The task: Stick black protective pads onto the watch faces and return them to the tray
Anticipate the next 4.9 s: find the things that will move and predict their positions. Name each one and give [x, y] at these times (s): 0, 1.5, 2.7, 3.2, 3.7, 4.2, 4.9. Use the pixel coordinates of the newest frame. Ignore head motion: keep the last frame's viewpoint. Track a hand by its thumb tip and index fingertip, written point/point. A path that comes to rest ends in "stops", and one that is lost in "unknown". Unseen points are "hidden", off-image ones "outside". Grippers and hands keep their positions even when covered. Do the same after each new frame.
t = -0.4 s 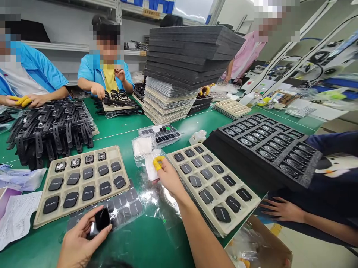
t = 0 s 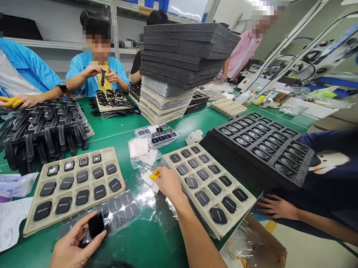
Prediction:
small white wiping cloth: [150, 179] [199, 125] outside outside [92, 226] [101, 228] [104, 214]
right hand: [155, 177]/[153, 176] [197, 131]/[196, 128] outside outside [101, 224]/[101, 222] [101, 223]/[104, 221] [105, 217]/[108, 214]

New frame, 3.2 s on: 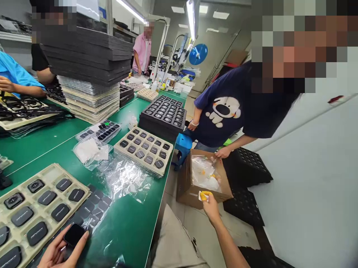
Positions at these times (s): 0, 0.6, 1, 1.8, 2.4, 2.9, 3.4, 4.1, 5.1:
black square watch body: [71, 246] [69, 249] [76, 241] [78, 239] [76, 240] [76, 237] [78, 240] [76, 243] [73, 250]
small white wiping cloth: [202, 197] [73, 248] [86, 241] [83, 229] [87, 236] [85, 230] [85, 234] [86, 240] [93, 188]
right hand: [204, 195]/[205, 194] [80, 238]/[79, 237] [79, 236]/[82, 233] [82, 229]/[83, 226] [83, 232]/[82, 231] [81, 230]/[79, 229] unknown

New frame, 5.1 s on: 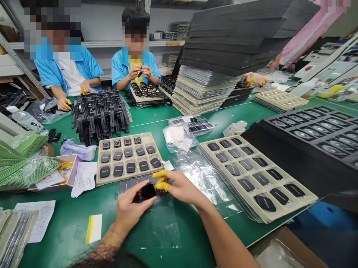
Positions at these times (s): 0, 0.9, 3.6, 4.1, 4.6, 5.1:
black square watch body: [148, 191] [150, 193] hidden hidden [144, 183] [146, 187]
black protective pad: hidden hidden outside [281, 221] [183, 167] [152, 186]
right hand: [161, 186]/[152, 178] [155, 184]/[150, 181] outside [302, 232]/[298, 234] [188, 164]/[187, 163] [153, 183]/[153, 179]

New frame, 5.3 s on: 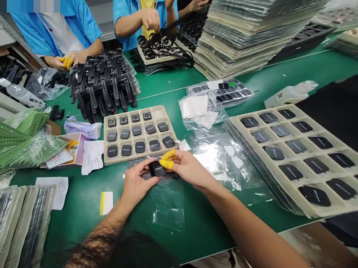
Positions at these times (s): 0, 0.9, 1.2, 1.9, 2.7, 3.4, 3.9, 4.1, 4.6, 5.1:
black square watch body: [156, 169] [156, 169] [155, 169] [153, 168] [153, 169] [157, 169] [154, 112] [155, 111] stops
black square watch body: [147, 116] [147, 116] [147, 116] [147, 116] [147, 116] [147, 116] [147, 116] [145, 116] [149, 165] [152, 165]
small white wiping cloth: [184, 146] [184, 146] [184, 146] [194, 134] [157, 160] [196, 136] stops
black protective pad: [159, 168] [156, 169] [155, 169] [153, 168] [153, 169] [157, 169] [154, 112] [155, 111] stops
left hand: [160, 176]/[155, 160] [160, 177]/[156, 161] [161, 176]/[155, 160] [160, 177]/[154, 161] [159, 176]/[153, 161] [162, 180]/[156, 157] [159, 178]/[156, 161] [158, 177]/[157, 162] [157, 173]/[145, 152] [158, 171]/[152, 157]
right hand: [159, 165]/[162, 162] [154, 166]/[160, 163] [158, 159]/[161, 154] [196, 140]/[197, 136] [159, 161]/[161, 161] [157, 166]/[158, 158] [151, 109]/[153, 107] [145, 119]/[147, 114] [146, 166]/[147, 155] [153, 162]/[150, 161]

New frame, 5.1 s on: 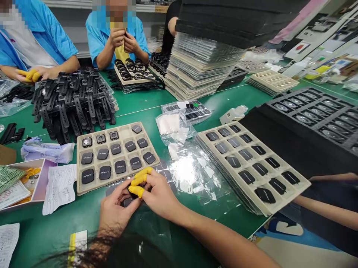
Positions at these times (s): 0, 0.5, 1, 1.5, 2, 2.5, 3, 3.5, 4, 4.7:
black square watch body: [134, 191] [132, 188] [135, 190] [134, 191] [132, 203] [127, 196] [126, 192] [123, 191] [120, 189] [137, 202]
small white wiping cloth: [175, 151] [173, 153] [145, 166] [140, 171] [176, 142] stops
sheet of black pads: [141, 186] [141, 186] [141, 186] [141, 186] [141, 186] [141, 186] [141, 186] [143, 187] [143, 188] [152, 221]
clear plastic backing sheet: [145, 194] [145, 194] [145, 194] [145, 194] [170, 179] [199, 180] [206, 180] stops
left hand: [141, 196]/[134, 180] [141, 195]/[131, 179] [140, 198]/[135, 181] [140, 199]/[134, 182] [142, 210]/[129, 192] [138, 202]/[125, 185] [137, 199]/[121, 181] [135, 197]/[118, 178] [133, 193]/[115, 176] [143, 213]/[137, 190]
right hand: [135, 186]/[132, 186] [176, 148]/[177, 143] [142, 174]/[138, 174] [149, 169]/[143, 169] [179, 178]/[181, 163] [211, 164]/[213, 158] [169, 187]/[174, 178] [166, 188]/[171, 171] [174, 187]/[175, 166] [156, 178]/[146, 168]

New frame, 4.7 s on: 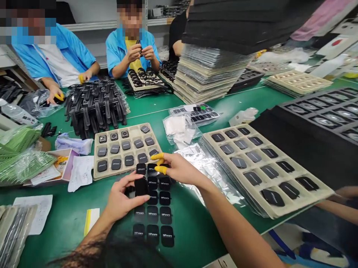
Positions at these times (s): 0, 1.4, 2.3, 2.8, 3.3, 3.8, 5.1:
black square watch body: [141, 186] [139, 180] [145, 185] [145, 185] [143, 182] [141, 182] [127, 134]
black square watch body: [125, 134] [125, 134] [125, 134] [125, 134] [125, 134] [125, 134] [137, 180]
black protective pad: hidden [153, 170] [144, 184] [144, 185] [143, 182] [141, 182] [127, 134]
sheet of black pads: [153, 205] [133, 211] stops
left hand: [146, 196]/[142, 178] [144, 187]/[139, 173] [147, 193]/[145, 176] [147, 193]/[145, 177] [147, 191]/[144, 175] [146, 190]/[142, 174] [144, 189]/[131, 164]
right hand: [158, 169]/[151, 161] [153, 168]/[155, 162] [144, 183]/[148, 179] [142, 184]/[148, 179] [153, 178]/[151, 162] [153, 179]/[146, 165] [134, 172]/[135, 167]

